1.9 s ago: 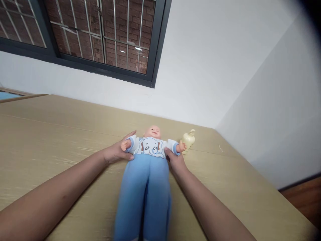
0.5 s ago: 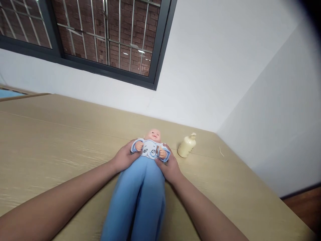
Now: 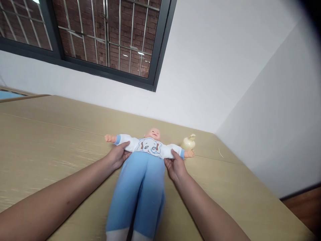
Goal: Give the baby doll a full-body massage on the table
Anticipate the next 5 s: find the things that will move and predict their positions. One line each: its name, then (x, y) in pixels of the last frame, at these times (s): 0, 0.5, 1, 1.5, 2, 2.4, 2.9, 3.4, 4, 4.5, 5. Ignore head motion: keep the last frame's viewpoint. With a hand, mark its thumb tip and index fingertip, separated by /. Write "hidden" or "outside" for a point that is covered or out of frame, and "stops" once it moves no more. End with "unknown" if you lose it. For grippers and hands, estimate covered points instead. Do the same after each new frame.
baby doll in blue and white outfit: (145, 163) (145, 166) (144, 167) (144, 163) (146, 162) (147, 166) (145, 163) (147, 157) (150, 159) (153, 162) (153, 170)
left hand: (132, 143)/(133, 142) (135, 148)/(138, 140) (135, 151)/(142, 143) (132, 141)/(131, 139) (133, 141)/(132, 139) (136, 153)/(142, 143) (132, 142)/(131, 144) (128, 142)/(129, 154) (129, 182)/(149, 167) (139, 183)/(151, 174) (144, 189)/(152, 180)
right hand: (171, 149)/(170, 148) (162, 156)/(165, 146) (162, 161)/(159, 147) (169, 151)/(171, 147) (168, 151)/(170, 148) (163, 161)/(161, 147) (169, 152)/(170, 148) (178, 150)/(168, 150) (180, 153)/(178, 151) (184, 155)/(184, 150) (161, 167)/(165, 149)

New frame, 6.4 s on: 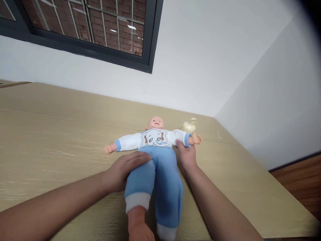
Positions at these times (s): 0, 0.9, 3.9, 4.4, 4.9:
right hand: (176, 142)/(180, 135) (170, 140)/(174, 135) (168, 149)/(177, 130) (161, 152)/(164, 135) (187, 136)/(190, 132)

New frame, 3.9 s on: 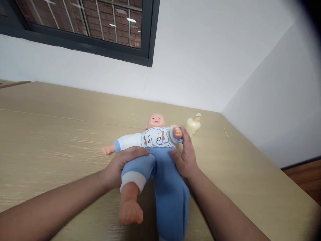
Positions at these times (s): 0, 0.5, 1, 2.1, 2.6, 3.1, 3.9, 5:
right hand: (170, 149)/(180, 128) (163, 152)/(166, 134) (192, 134)/(195, 129) (179, 141)/(189, 128) (161, 154)/(161, 136) (192, 135)/(195, 129) unknown

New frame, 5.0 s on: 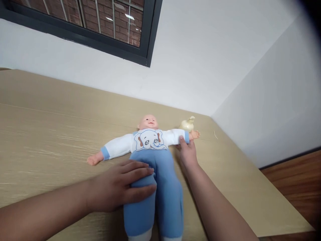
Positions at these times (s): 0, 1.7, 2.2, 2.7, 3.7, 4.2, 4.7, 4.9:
baby doll in blue and white outfit: (152, 157) (153, 156) (154, 156) (154, 155) (155, 156) (155, 153) (148, 142) (146, 141)
left hand: (140, 190)/(154, 188) (140, 183)/(152, 167) (141, 187)/(156, 182) (141, 186)/(155, 177) (140, 185)/(155, 172) (140, 181)/(155, 172) (131, 161)/(141, 151) (130, 159)/(139, 149)
right hand: (182, 136)/(183, 132) (168, 145)/(176, 131) (185, 138)/(183, 135) (178, 139)/(183, 130) (173, 140)/(181, 130) (177, 139)/(171, 143) (159, 167)/(161, 138) (160, 165)/(154, 141)

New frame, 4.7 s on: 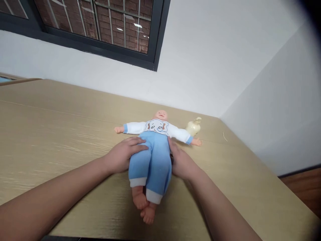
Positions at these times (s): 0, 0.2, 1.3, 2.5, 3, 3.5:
baby doll in blue and white outfit: (154, 141) (153, 140) (149, 141) (142, 151) (140, 152) (138, 150)
left hand: (139, 158)/(149, 149) (138, 156)/(147, 147) (134, 138)/(136, 145) (131, 136)/(129, 132) (131, 137)/(128, 134) (121, 126)/(119, 125)
right hand: (165, 165)/(167, 138) (166, 164)/(161, 141) (157, 167)/(153, 157) (153, 170)/(149, 159) (150, 168)/(147, 155) (146, 196)/(134, 188)

